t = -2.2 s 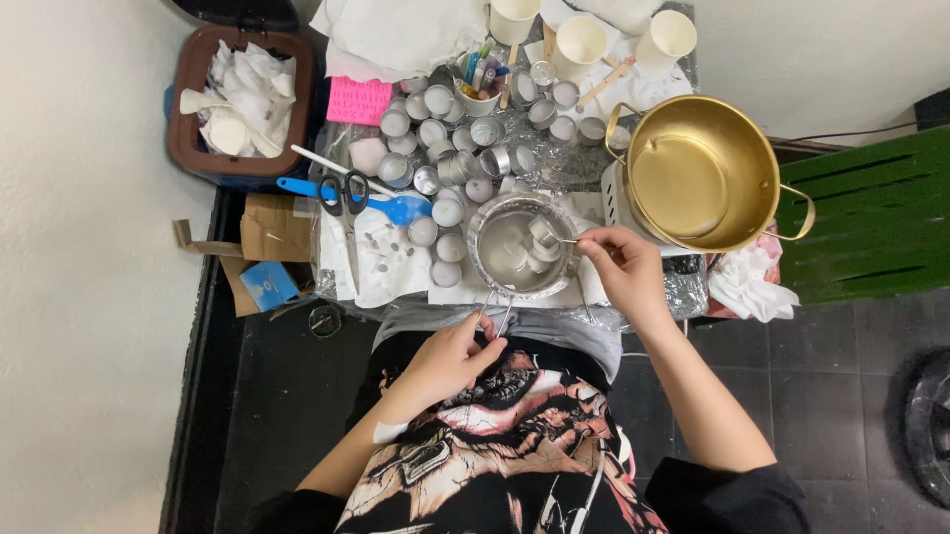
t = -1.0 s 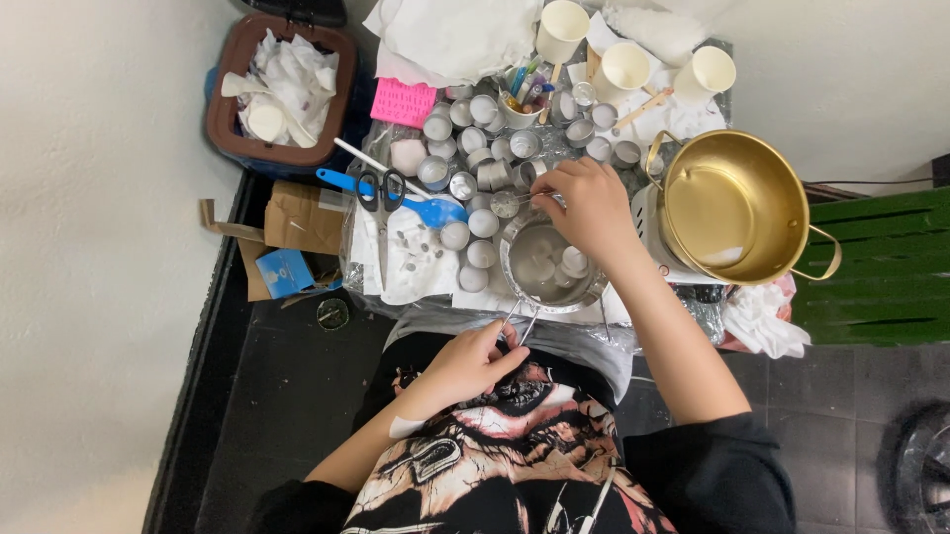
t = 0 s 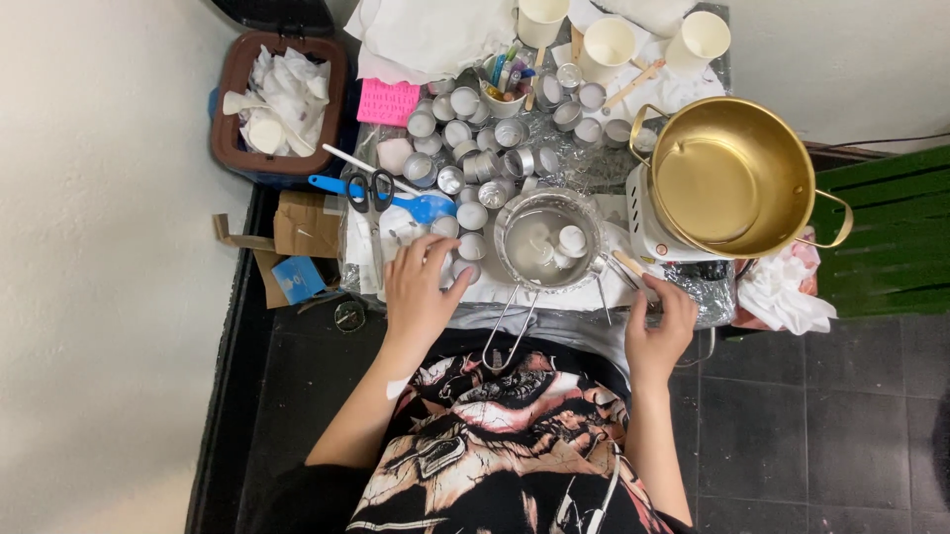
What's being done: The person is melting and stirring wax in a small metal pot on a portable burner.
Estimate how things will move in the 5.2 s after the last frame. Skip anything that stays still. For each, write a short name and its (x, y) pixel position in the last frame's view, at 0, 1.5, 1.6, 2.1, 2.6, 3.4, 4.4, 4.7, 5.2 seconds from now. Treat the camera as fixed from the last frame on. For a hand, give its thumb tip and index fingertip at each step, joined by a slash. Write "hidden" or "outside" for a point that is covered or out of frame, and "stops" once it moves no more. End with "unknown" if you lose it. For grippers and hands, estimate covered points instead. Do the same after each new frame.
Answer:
tealight tin with white wax: (465, 273) (564, 304) (622, 281) (724, 180) stops
tealight tin with white wax: hidden (521, 290) (511, 287) (501, 292) (501, 290) (551, 326) (720, 189) (769, 179) (692, 208)
left hand: (470, 272)/(455, 245) (525, 311)/(521, 283) (521, 308)/(514, 288) (510, 314)/(501, 304) (508, 314)/(500, 303) (547, 349)/(545, 336) stops
right hand: (640, 295)/(645, 279) (554, 326)/(571, 272) (600, 300)/(621, 263) (718, 202)/(712, 170) (716, 187)/(750, 137) (568, 353)/(546, 304) (720, 211)/(723, 174) (759, 198)/(774, 158) (692, 223)/(695, 194)

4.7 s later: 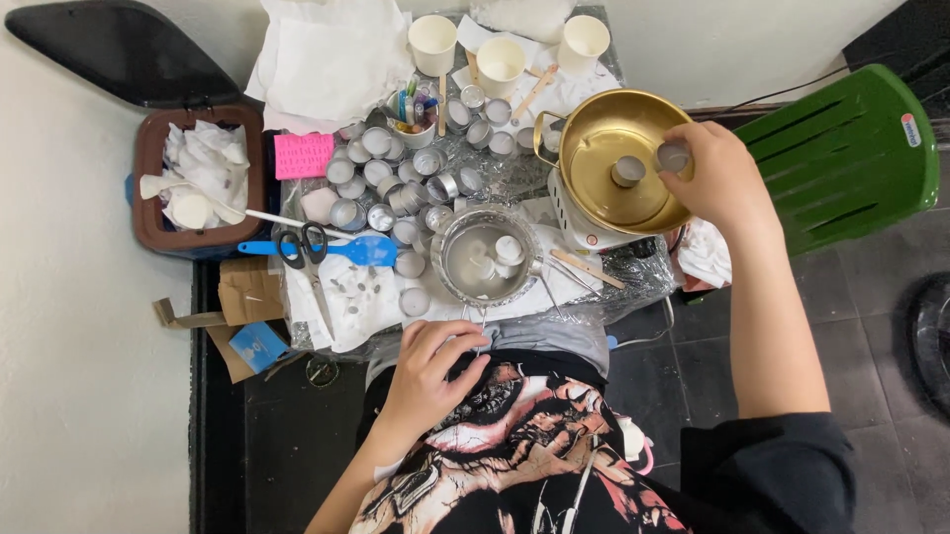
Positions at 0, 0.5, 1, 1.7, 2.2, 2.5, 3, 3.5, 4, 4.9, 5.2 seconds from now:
tealight tin with white wax: (628, 171) (626, 169) (624, 168) (663, 141) (670, 129) (665, 133) (623, 156) (622, 164) stops
tealight tin with white wax: (672, 156) (612, 195) (598, 195) stops
tealight tin with white wax: (410, 264) (410, 264) (410, 264) (410, 264) (410, 264) (410, 264) (410, 264) (410, 264) (410, 264) (385, 264) (456, 306)
left hand: (486, 358)/(480, 342) (486, 360)/(482, 345) (486, 360)/(481, 345) (482, 363)/(478, 345) (479, 363)/(475, 346) (478, 363)/(474, 345) (477, 361)/(473, 345) (453, 342)/(445, 328) (410, 294)/(389, 259) (401, 273)/(371, 248) (460, 338)/(448, 292)
right hand: (667, 175)/(670, 136) (612, 210)/(609, 182) (635, 183)/(637, 173) (682, 149)/(684, 141) (691, 135)/(694, 128) (686, 140)/(690, 136) (631, 169)/(635, 166) (685, 159)/(688, 154) (640, 243)/(641, 243) (567, 269)/(565, 260) (464, 340)/(461, 281)

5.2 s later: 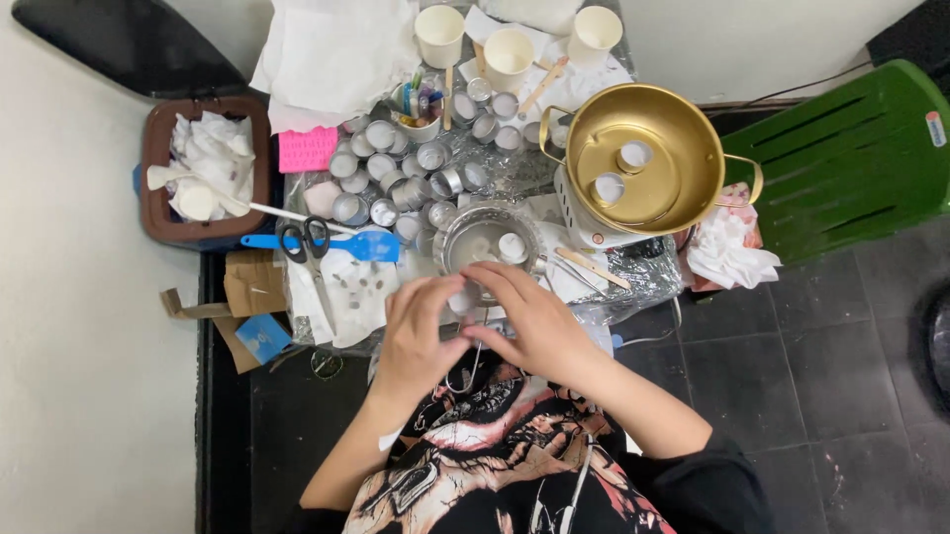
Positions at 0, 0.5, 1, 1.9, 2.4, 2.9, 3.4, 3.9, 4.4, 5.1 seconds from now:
tealight tin with white wax: (632, 156) (632, 156) (632, 156) (632, 156) (632, 156) (632, 156) (632, 156) (640, 174) stops
tealight tin with white wax: (463, 298) (680, 161) (656, 180) (665, 188) stops
tealight tin with white wax: (416, 296) (418, 300) (422, 300) (500, 299) (515, 278) (604, 143) (611, 164) stops
left hand: (467, 330)/(456, 284) (432, 311)/(411, 279) (431, 316)/(408, 283) (489, 321)/(483, 284) (503, 325)/(485, 277) (482, 320)/(458, 282) (479, 319)/(455, 282) (478, 319)/(455, 284) (448, 308)/(432, 282) (427, 279)/(425, 248)
right hand: (471, 332)/(469, 272) (668, 185)/(682, 143) (650, 193)/(667, 164) (492, 323)/(495, 274) (514, 309)/(517, 268) (609, 158)/(600, 118) (653, 125)/(666, 115) (643, 176)/(645, 156) (719, 133)/(728, 116) (652, 259)/(668, 249)

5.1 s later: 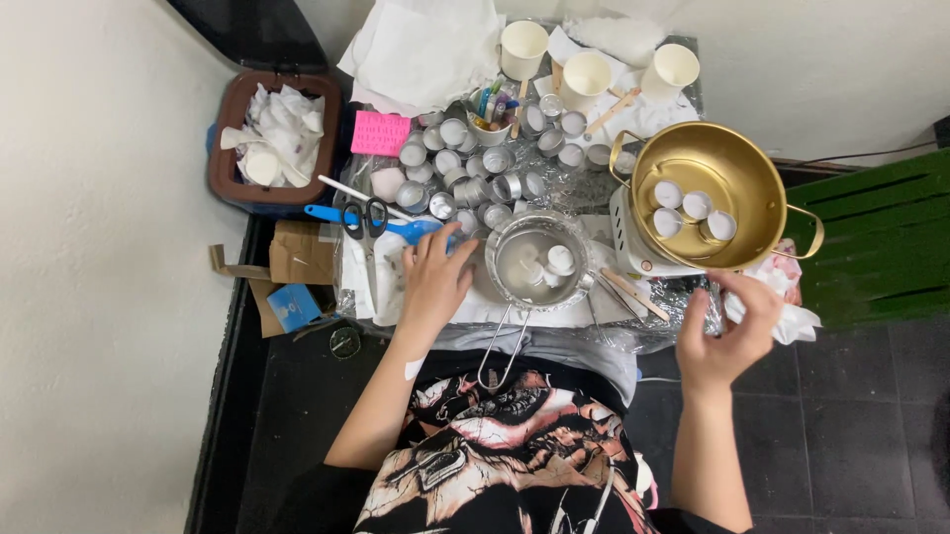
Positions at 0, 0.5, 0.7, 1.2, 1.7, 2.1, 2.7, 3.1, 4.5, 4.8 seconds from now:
blue silicone spatula: (383, 223) (383, 223) (383, 223) (383, 223) (383, 223) (383, 223) (383, 218) (338, 174) (610, 259) (612, 249)
tealight tin with white wax: hidden (462, 258) (468, 272) (465, 281) stops
left hand: (470, 272)/(474, 241) (465, 273)/(456, 263) (470, 289)/(461, 274) (528, 347)/(536, 326) (394, 258)/(367, 249) (394, 256)/(376, 265) (391, 260)/(376, 259) (386, 260)/(374, 264) (544, 355)/(538, 335) (538, 356)/(529, 339)
right hand: (701, 284)/(721, 276) (599, 324)/(604, 312) (595, 317)/(597, 306) (603, 312)/(610, 301) (566, 291)/(568, 279) (372, 220)/(366, 212) (335, 207)/(330, 195) (336, 180)/(323, 156) (635, 271)/(641, 262) (659, 247)/(655, 246)

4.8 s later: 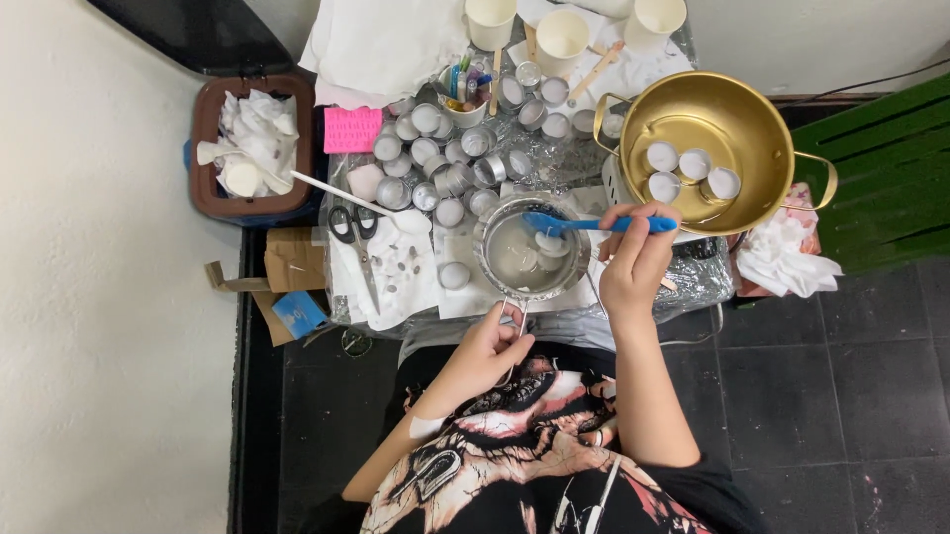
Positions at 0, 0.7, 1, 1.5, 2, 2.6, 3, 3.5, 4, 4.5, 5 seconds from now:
blue silicone spatula: (594, 224) (594, 221) (604, 234) (614, 257) (606, 261) (553, 275) (563, 289) (588, 260) (585, 232) (599, 248) (607, 263)
left hand: (530, 342)/(520, 325) (519, 330)/(522, 318) stops
right hand: (640, 217)/(636, 216) (632, 195)/(623, 201) (650, 205)/(638, 214) (681, 235)/(669, 237) (680, 261)/(664, 255) (614, 288)/(607, 267) (592, 315)/(586, 299) (654, 283)/(640, 271) (644, 254)/(634, 231) (635, 236)/(625, 235) (635, 255)/(627, 260)

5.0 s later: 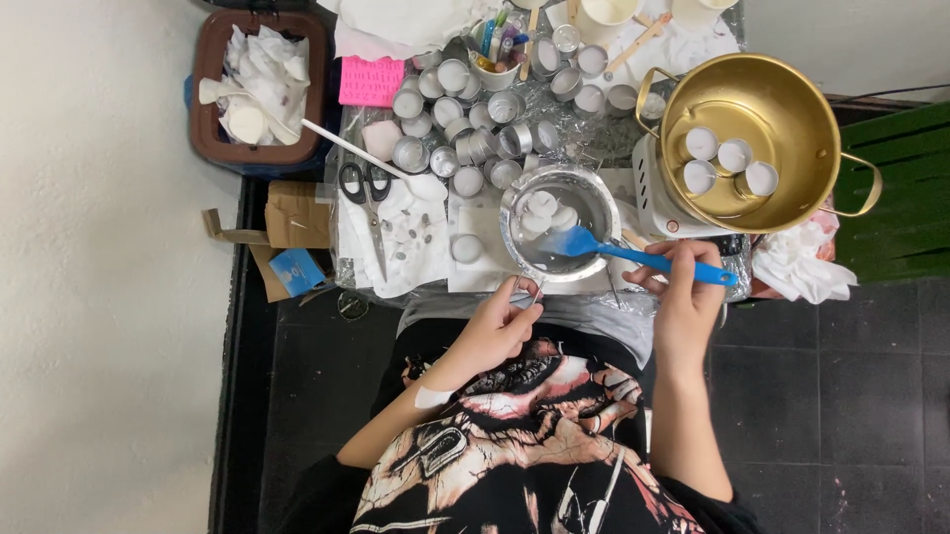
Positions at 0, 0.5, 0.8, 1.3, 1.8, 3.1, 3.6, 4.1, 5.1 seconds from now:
blue silicone spatula: (638, 257) (625, 244) (636, 260) (597, 251) (581, 229) (616, 237) (571, 270) (570, 251) (587, 196)
right hand: (672, 252)/(662, 255) (667, 250)/(657, 245) (689, 253)/(673, 257) (634, 248)/(626, 247) (600, 220)/(596, 224) (632, 247)/(647, 241) (583, 289)/(597, 290) (578, 262)/(597, 267) (590, 197)/(606, 176)

